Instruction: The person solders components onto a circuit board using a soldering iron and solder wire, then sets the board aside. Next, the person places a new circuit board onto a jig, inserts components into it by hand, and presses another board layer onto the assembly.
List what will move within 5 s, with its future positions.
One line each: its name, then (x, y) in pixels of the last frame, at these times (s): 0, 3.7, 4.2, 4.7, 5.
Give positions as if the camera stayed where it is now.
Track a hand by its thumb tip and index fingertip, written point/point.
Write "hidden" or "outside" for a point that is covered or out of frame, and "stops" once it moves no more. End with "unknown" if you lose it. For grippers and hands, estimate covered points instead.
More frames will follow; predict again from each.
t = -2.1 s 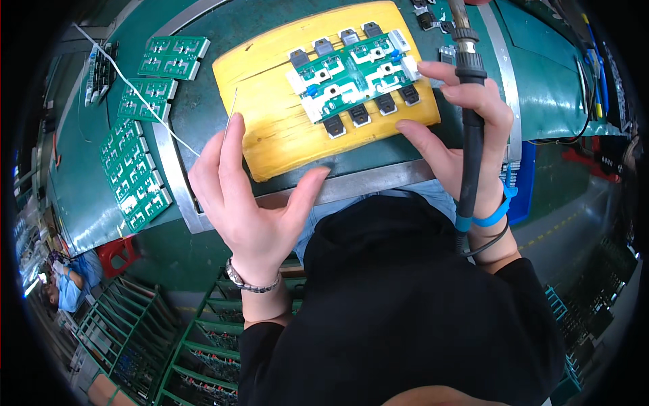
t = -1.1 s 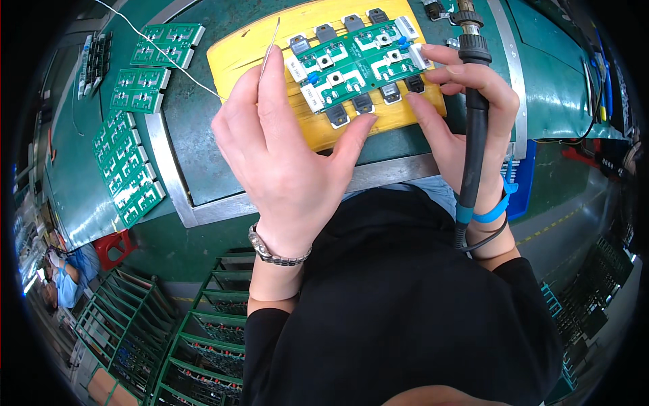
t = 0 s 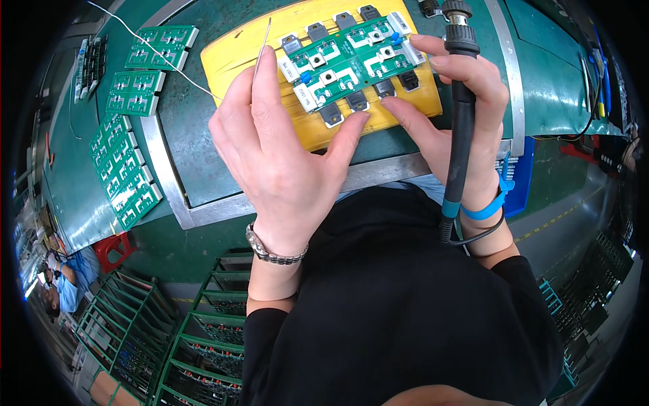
green circuit board with black transistors: (350, 61) (363, 61) stops
soldering iron: (461, 46) (477, 138) (489, 143) (524, 152) (491, 139)
solder wire: (206, 90) hidden hidden (374, 51) (294, 16)
right hand: (395, 100)/(432, 59) (461, 167)/(505, 148) (472, 174)/(519, 153) (520, 184)/(561, 161) (474, 164)/(526, 145)

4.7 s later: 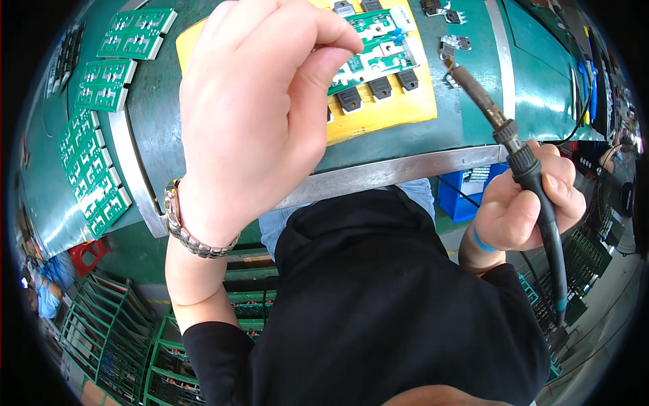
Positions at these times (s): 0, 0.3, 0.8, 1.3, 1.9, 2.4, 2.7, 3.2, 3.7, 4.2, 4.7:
soldering iron: (523, 164) (491, 149) (484, 148) (483, 149) (506, 148) (494, 138) (492, 139) (492, 141) (491, 144) (489, 140) (502, 150)
solder wire: (380, 46) outside (356, 30) (356, 25) outside outside outside outside outside outside outside
left hand: (334, 52)/(354, 47) (332, 83)/(357, 80) (364, 122)/(381, 118) (362, 124)/(383, 113) (318, 52)/(330, 45) (330, 55)/(349, 51) (333, 58)/(350, 54) (357, 61)/(378, 55) (346, 59)/(365, 56) (311, 59)/(330, 54) (330, 72)/(346, 69)
right hand: (518, 196)/(558, 175) (471, 173)/(527, 158) (463, 174)/(519, 158) (464, 178)/(519, 161) (507, 176)/(540, 153) (492, 161)/(525, 143) (489, 163)/(525, 143) unknown

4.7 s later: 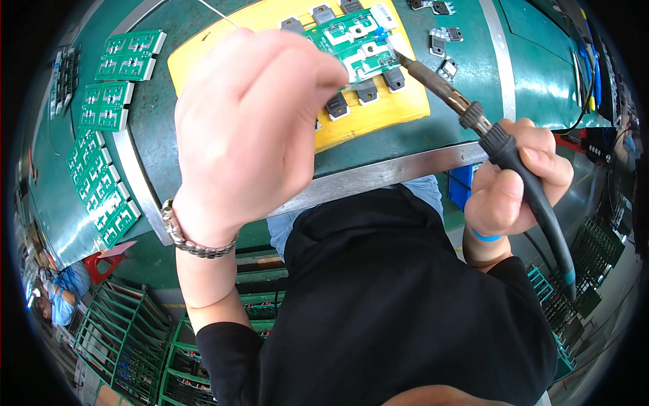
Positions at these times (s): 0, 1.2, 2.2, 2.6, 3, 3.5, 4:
soldering iron: (498, 144) (482, 119) (487, 123) (482, 129) (474, 125) (483, 132) (469, 127)
solder wire: (223, 16) (216, 12) (328, 55) (219, 11) (232, 12) (208, 9) (219, 12)
left hand: (314, 80)/(328, 75) (293, 71)/(311, 62) (295, 55)/(312, 46) (288, 64)/(316, 54) (311, 70)/(344, 64) (292, 60)/(313, 45) (298, 70)/(318, 59)
right hand: (486, 173)/(529, 148) (501, 141)/(505, 106) (503, 146)/(509, 110) (493, 157)/(510, 124) (483, 151)/(503, 122) (497, 162)/(514, 124) (474, 156)/(499, 124)

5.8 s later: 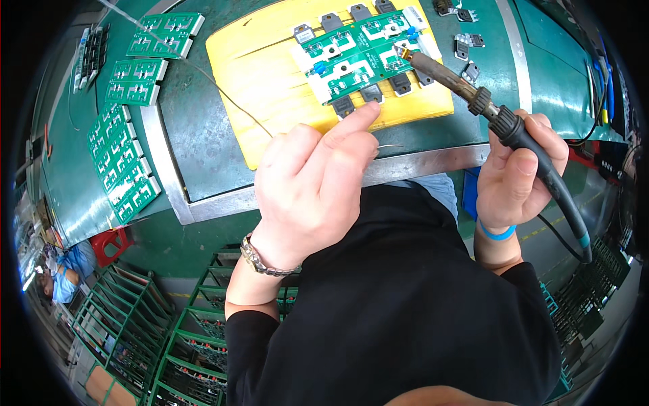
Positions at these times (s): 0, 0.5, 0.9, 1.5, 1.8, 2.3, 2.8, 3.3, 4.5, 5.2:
soldering iron: (507, 126) (504, 123) (492, 120) (501, 122) (503, 123) (503, 123) (488, 119) (480, 118) (476, 121) (487, 122)
solder wire: (248, 115) (220, 132) (198, 125) (246, 103) (250, 101) (171, 113) (185, 94) (205, 76) (210, 92) (194, 111)
left hand: (352, 147)/(359, 143) (329, 150)/(332, 141) (297, 147)/(307, 128) (360, 139)/(371, 135) (357, 145)/(367, 131) (301, 127)/(307, 109) (260, 106)/(261, 100) (301, 90)/(299, 89) (297, 108)/(301, 98) (276, 115)/(265, 108)
right hand: (519, 157)/(526, 113) (518, 154)/(524, 109) (502, 144)/(516, 109) (514, 151)/(522, 115) (517, 149)/(524, 114) (515, 148)/(527, 114) (498, 142)/(513, 112) (493, 140)/(502, 106) (489, 141)/(499, 109) (497, 146)/(513, 115)

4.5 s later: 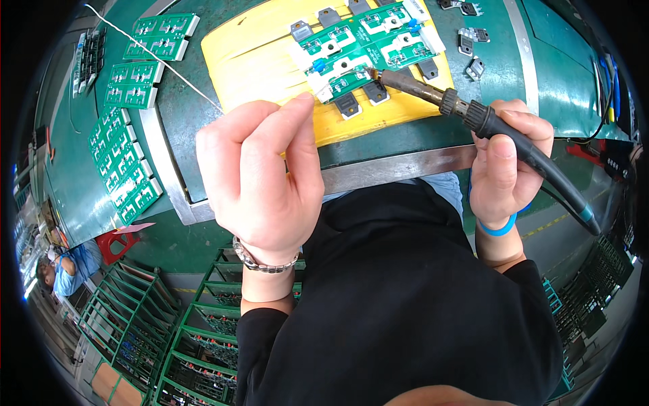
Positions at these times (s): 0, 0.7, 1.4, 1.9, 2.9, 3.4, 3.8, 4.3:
soldering iron: (481, 120) (491, 121) (476, 121) (492, 126) (463, 124) (466, 130) (457, 128) (469, 130)
solder wire: (205, 96) (190, 117) (221, 117) (201, 109) (212, 116) (215, 142) (221, 130) (213, 126)
left hand: (295, 109)/(298, 99) (274, 117)/(261, 111) (316, 130)/(311, 127) (287, 128)/(281, 121) (303, 132)/(306, 121) (291, 147)/(296, 137) (301, 141)/(308, 132) (303, 144)/(298, 136)
right hand: (494, 141)/(504, 107) (502, 146)/(519, 114) (490, 145)/(499, 109) (499, 151)/(511, 115) (468, 149)/(492, 114) (470, 158)/(496, 122) (461, 153)/(488, 118) (473, 155)/(496, 118)

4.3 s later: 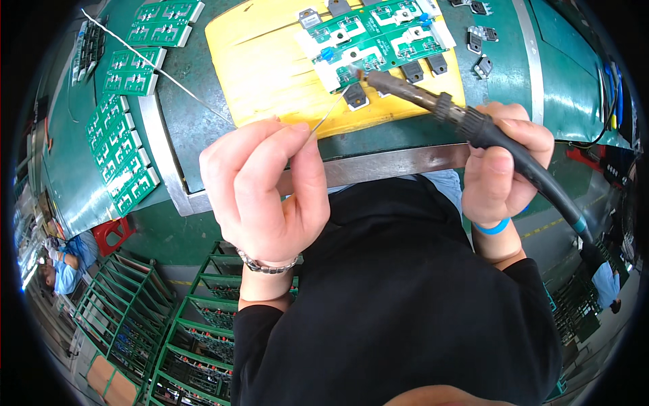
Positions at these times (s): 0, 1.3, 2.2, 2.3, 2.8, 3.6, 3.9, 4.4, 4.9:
green circuit board with black transistors: (375, 40) (375, 40) (375, 40) (375, 40) (375, 40) (375, 40) (375, 40) (380, 38) (398, 47)
soldering iron: (477, 128) (469, 124) (616, 118) (618, 119) hidden hidden hidden hidden hidden
solder wire: (215, 113) (210, 82) (186, 92) (183, 86) (182, 88) (196, 84) (208, 77) (163, 55) (163, 55)
left hand: (308, 134)/(305, 125) (315, 117)/(330, 112) (271, 115)/(264, 113) (273, 113)/(268, 110) (270, 120)/(264, 121) (273, 120)/(268, 120) (284, 110)/(281, 109) (327, 101)/(299, 28) (346, 108)/(344, 49)
right hand: (480, 153)/(504, 117) (452, 155)/(487, 122) (586, 133)/(589, 111) (586, 125)/(591, 108) (580, 79)/(591, 67) (591, 45)/(584, 38) (584, 46)/(565, 25) (442, 59)/(426, 5) (456, 77)/(466, 12)

